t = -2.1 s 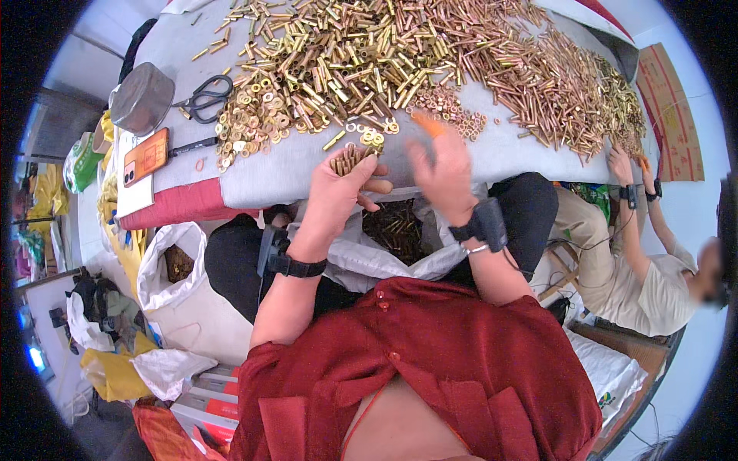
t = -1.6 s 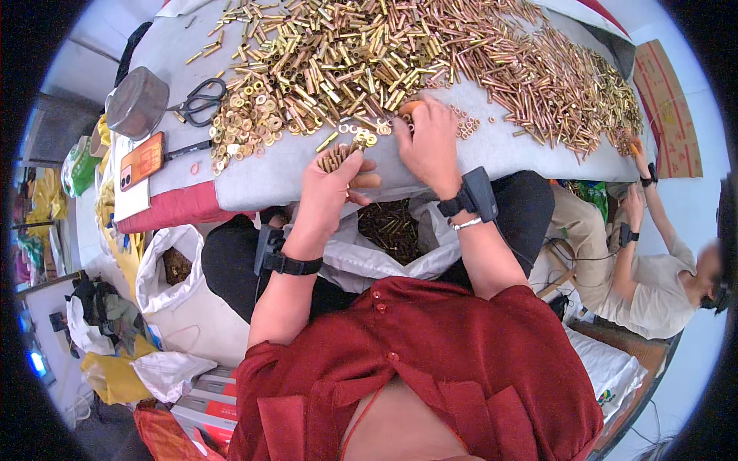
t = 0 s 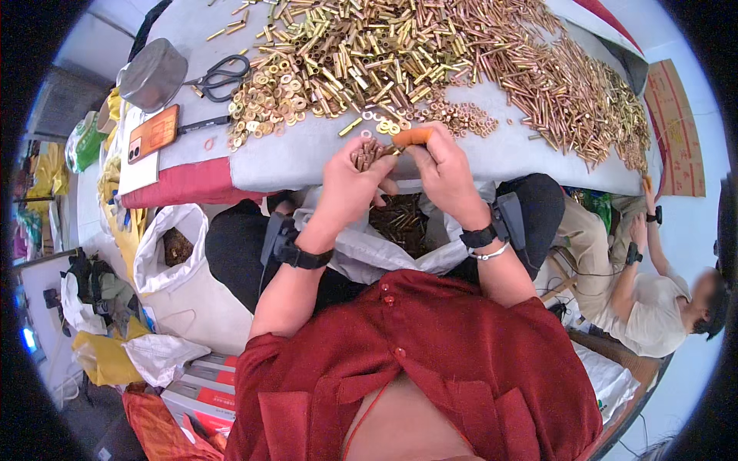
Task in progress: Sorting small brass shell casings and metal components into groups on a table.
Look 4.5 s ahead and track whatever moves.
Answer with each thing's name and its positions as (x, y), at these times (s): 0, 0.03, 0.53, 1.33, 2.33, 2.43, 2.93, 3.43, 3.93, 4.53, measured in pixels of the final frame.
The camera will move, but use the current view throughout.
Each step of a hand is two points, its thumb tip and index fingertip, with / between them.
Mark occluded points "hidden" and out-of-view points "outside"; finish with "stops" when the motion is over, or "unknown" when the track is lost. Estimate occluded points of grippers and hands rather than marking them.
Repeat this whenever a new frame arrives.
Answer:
bunch of brass bolts: (368, 154) (367, 155) (359, 153) (368, 162) (364, 160) (360, 157) (358, 156) (353, 154) (346, 153) (351, 160)
left hand: (392, 158)/(387, 152) (392, 159)/(386, 153) (387, 158)/(382, 151) (390, 162)/(382, 156) (393, 160)/(395, 158) (388, 156)/(391, 156) (384, 152)/(387, 154) (381, 155)/(385, 152) (374, 146)/(375, 149) (380, 157)/(383, 158)
right hand: (412, 149)/(405, 140) (411, 149)/(405, 140) (407, 148)/(401, 137) (411, 154)/(405, 144) (462, 127)/(394, 139) (457, 131)/(396, 138) (413, 140)/(394, 134) (447, 129)/(414, 136) (403, 122)/(398, 106) (401, 157)/(386, 144)

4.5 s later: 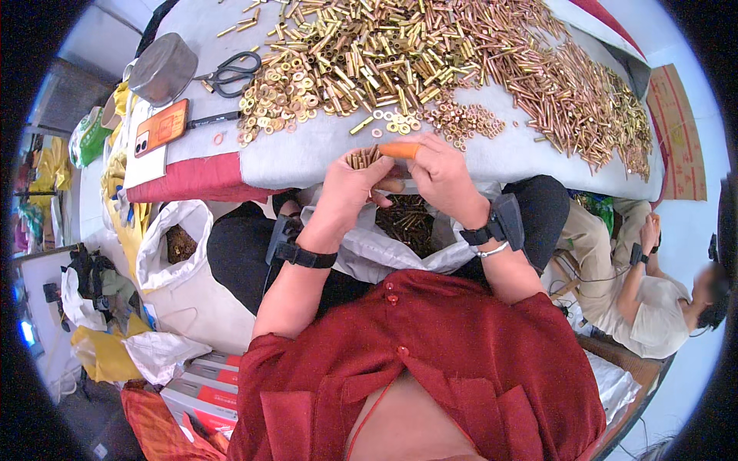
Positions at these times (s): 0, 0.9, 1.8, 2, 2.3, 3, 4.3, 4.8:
bunch of brass bolts: (362, 158) (365, 158) (372, 158) (372, 160) (379, 161) (368, 155) (366, 161) (376, 169)
yellow brass sleeve tube: (361, 126) (361, 126) (361, 126) (361, 126) (361, 126) (361, 126) hidden (405, 165)
left hand: (392, 156)/(394, 157) (388, 154)/(392, 158) (396, 157)/(394, 156) (398, 158)/(396, 156) (399, 159)/(392, 153) (392, 149)/(397, 147) (390, 158)/(392, 161) (401, 168)/(400, 177)
right hand: (412, 156)/(398, 143) (396, 160)/(401, 148) (407, 147)/(411, 144) (411, 145)/(411, 140) (411, 145)/(412, 142) (447, 125)/(413, 139) (415, 134)/(408, 121) (428, 167)/(418, 155)

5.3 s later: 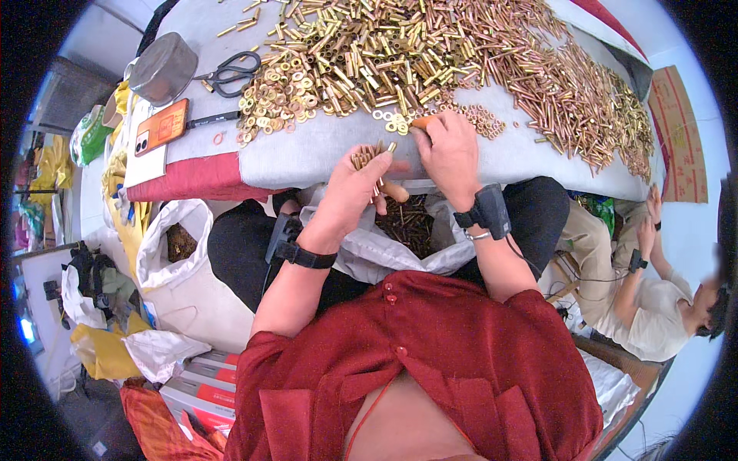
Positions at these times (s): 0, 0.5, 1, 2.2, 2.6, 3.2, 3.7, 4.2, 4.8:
bunch of brass bolts: (366, 156) (371, 156) (366, 150) (417, 142) (413, 142) (421, 135) (410, 130) (403, 133) (391, 161)
left hand: (389, 152)/(394, 156) (393, 154)/(393, 154) (393, 147)/(391, 145) (428, 149)/(414, 142) (426, 147)/(413, 141) (435, 147)/(425, 136) (427, 137)/(427, 127) (426, 138)/(431, 125) (416, 165)/(416, 163)
right hand: (419, 133)/(426, 126) (410, 147)/(415, 141) (437, 143)/(447, 133) (446, 136)/(441, 124) (442, 133)/(441, 127) (447, 121)/(450, 121) (453, 112)/(437, 118) (487, 122)/(453, 117) (434, 148)/(425, 154)

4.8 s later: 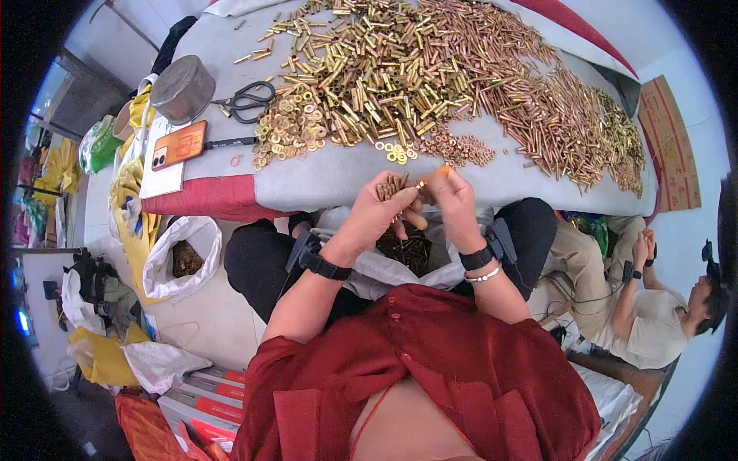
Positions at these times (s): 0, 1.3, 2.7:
bunch of brass bolts: (390, 187) (384, 188) (362, 168)
left hand: (412, 190)/(412, 189) (407, 194)/(405, 193) (386, 164)/(388, 166)
right hand: (428, 175)/(420, 180) (426, 172)/(428, 158) (424, 173)/(429, 165)

